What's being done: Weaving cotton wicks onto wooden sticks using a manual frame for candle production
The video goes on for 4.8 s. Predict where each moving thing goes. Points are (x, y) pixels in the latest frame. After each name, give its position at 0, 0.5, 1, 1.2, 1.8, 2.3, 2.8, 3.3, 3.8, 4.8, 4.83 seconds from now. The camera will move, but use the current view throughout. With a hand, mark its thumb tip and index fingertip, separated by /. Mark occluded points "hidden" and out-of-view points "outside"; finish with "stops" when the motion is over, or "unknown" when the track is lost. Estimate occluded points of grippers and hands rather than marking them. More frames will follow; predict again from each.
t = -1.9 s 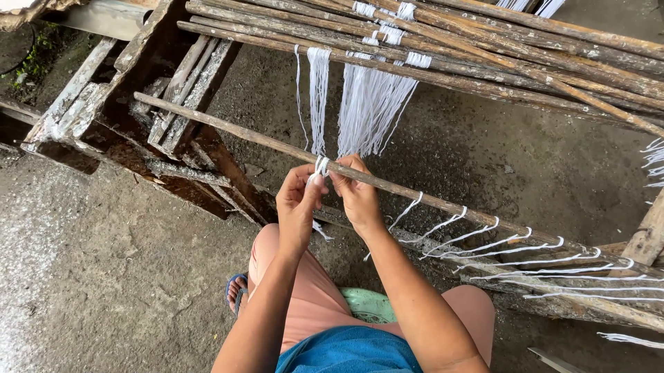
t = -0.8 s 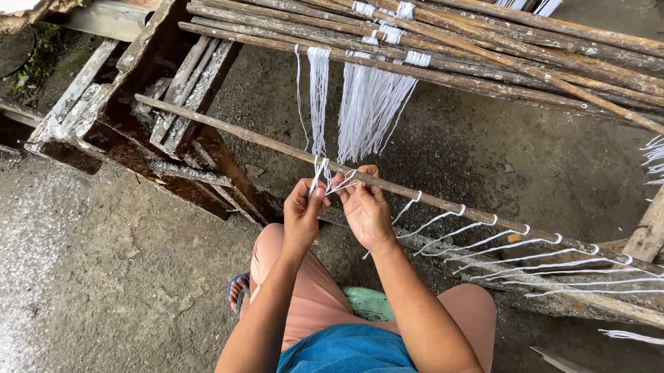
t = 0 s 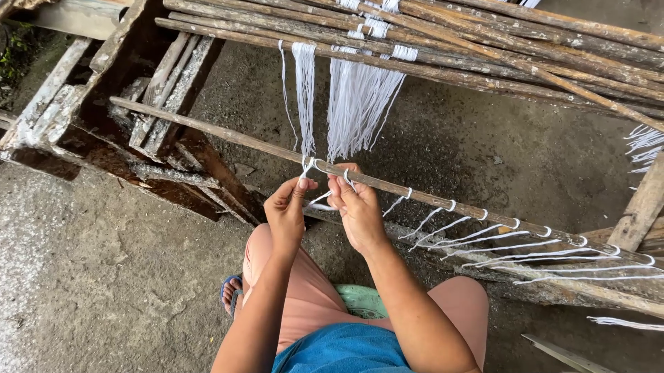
small bunch of white wicks: (307, 169) (285, 161) (294, 164) (293, 164) (295, 163) (294, 166) (294, 169) (288, 174) (269, 161) (262, 152) (261, 152)
left hand: (305, 178)/(313, 180) (280, 165)/(292, 166) (294, 171)/(303, 172) (293, 170)/(304, 173) (286, 170)/(296, 175) (293, 176)/(287, 175) (290, 180)/(290, 181) (297, 178)/(291, 180) (270, 160)/(270, 162) (252, 162)/(253, 166) (251, 161)/(253, 166)
right hand: (337, 177)/(333, 175) (345, 180)/(326, 184) (380, 169)/(343, 181) (343, 194)/(327, 208) (335, 219)/(328, 221) (330, 221)/(323, 227) (327, 258)/(329, 263) (296, 179)/(291, 178) (313, 190)/(308, 193) (266, 176)/(255, 173) (265, 175)/(254, 171)

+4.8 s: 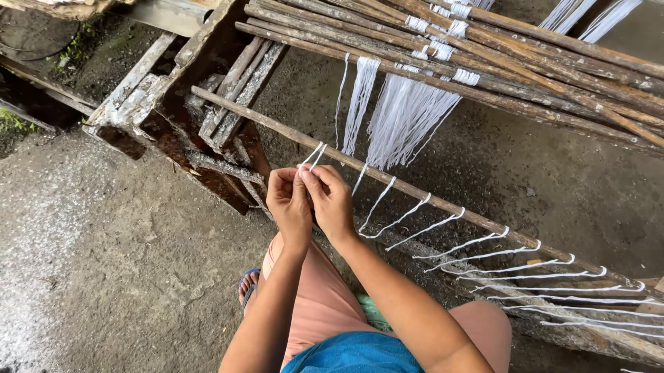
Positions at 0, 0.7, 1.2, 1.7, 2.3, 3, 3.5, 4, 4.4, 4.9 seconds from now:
wooden stick with spaced wicks: (427, 198) (427, 198) (427, 198) (461, 206) (465, 152) (466, 142) stops
thin wooden stick with bunched wicks: hidden hidden hidden hidden hidden hidden hidden (460, 170) (457, 194) (503, 248)
small bunch of white wicks: (311, 161) (301, 154) (325, 132) stops
thick bundle of white wicks: hidden hidden hidden hidden hidden outside (500, 12) (384, 216) (381, 216) (424, 254)
left hand: (303, 169)/(303, 174) (301, 159)/(302, 167) (273, 131)/(270, 117) (262, 119)/(268, 107) (288, 86)/(289, 75) outside unknown
right hand: (313, 183)/(301, 178) (333, 189)/(320, 183) outside/(641, 371) outside (635, 126)/(639, 105) outside unknown

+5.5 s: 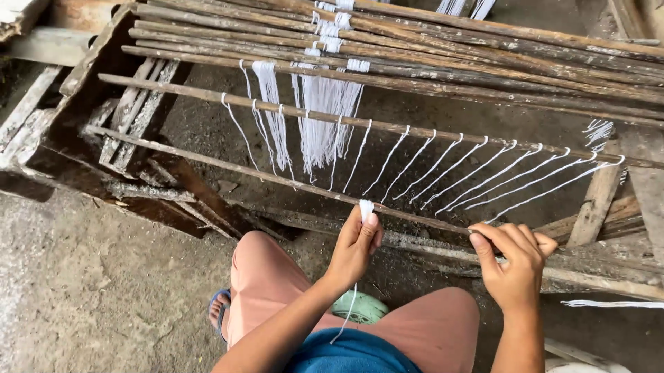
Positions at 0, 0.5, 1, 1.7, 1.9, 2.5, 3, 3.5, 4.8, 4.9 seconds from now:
thin wooden stick with bunched wicks: (389, 211) (366, 211) (392, 186) (399, 178) (401, 168) (393, 160) (376, 173) stops
thick bundle of white wicks: (366, 212) (348, 234) (359, 220) (375, 185) (377, 178) (363, 174) (355, 191) (341, 182) (326, 179) (326, 180)
left hand: (374, 217)/(377, 230) (357, 228)/(365, 223) (373, 207)/(383, 207) (373, 195)/(382, 196) (372, 189)/(380, 192) (363, 184)/(364, 177) (360, 184)/(365, 185) (341, 174)/(346, 175) (335, 175)/(338, 179) (337, 175)/(339, 181)
right hand: (473, 235)/(470, 230) (436, 227)/(437, 210) (445, 192)/(438, 188) (441, 185)/(438, 179) (442, 177)/(437, 174) (436, 176)/(434, 169) (365, 182)/(363, 175) (407, 180)/(405, 176) (477, 188)/(458, 194) (521, 195)/(497, 205)

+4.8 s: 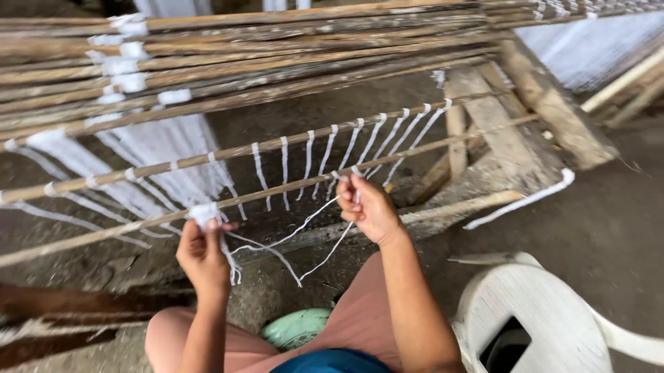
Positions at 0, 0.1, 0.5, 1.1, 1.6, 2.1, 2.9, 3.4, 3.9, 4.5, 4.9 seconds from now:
right hand: (354, 173)/(340, 185) (390, 164)/(376, 181) (409, 164)/(396, 173) (409, 161)/(395, 154) (416, 158)/(413, 170) (446, 145)/(437, 158) (273, 227)/(268, 218) (235, 216)/(233, 207) (235, 217)/(231, 193) (357, 170)/(345, 178) (400, 158)/(393, 169)

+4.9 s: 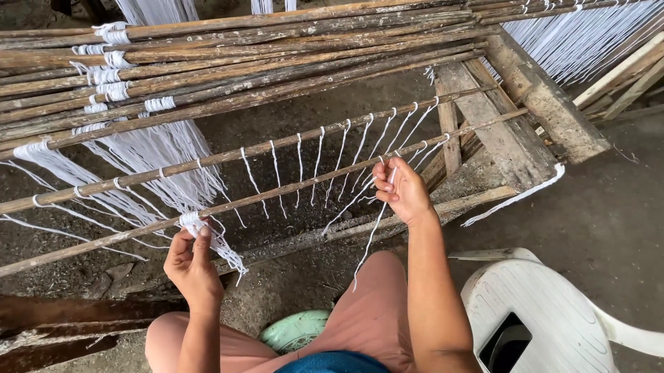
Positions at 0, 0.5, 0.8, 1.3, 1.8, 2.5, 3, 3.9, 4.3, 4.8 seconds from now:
thick bundle of white wicks: (202, 230) (202, 231) (207, 230) (206, 229) (208, 229) (206, 229) (201, 223) (205, 226) (208, 228) (214, 221)
left hand: (203, 229)/(207, 234) (204, 231)/(205, 229) (210, 225)/(213, 236) (212, 230)/(212, 230) (209, 231)/(214, 234) (204, 226)/(211, 233) (201, 223)/(214, 216) (208, 218)/(223, 223) (210, 221)/(225, 226) (216, 213)/(228, 215)
right hand: (391, 158)/(384, 170) (387, 161)/(382, 162) (351, 195)/(349, 205) (261, 236)/(256, 235) (218, 221)/(216, 218) (214, 218)/(216, 212) (230, 202)/(225, 196) (345, 172)/(330, 186) (357, 163)/(335, 182) (310, 240)/(319, 239)

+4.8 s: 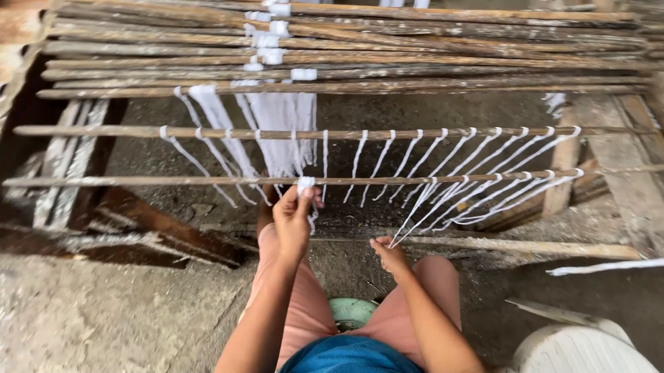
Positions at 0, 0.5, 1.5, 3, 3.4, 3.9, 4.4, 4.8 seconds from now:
thick bundle of white wicks: (307, 193) (307, 195) (299, 188) (280, 188) (280, 190) (280, 192) (278, 190) (278, 186)
left hand: (311, 187)/(319, 191) (309, 189)/(319, 192) (293, 188)/(299, 192) (288, 184)/(292, 181) (288, 186)/(293, 185) (287, 184)/(295, 184) (276, 191)/(286, 190) (273, 190)/(283, 190)
right hand: (371, 237)/(379, 239) (391, 217)/(377, 235) (311, 190)/(311, 179) (362, 182)/(344, 188) (398, 180)/(367, 188) (354, 217)/(349, 222) (309, 215)/(305, 214) (301, 178)/(300, 177)

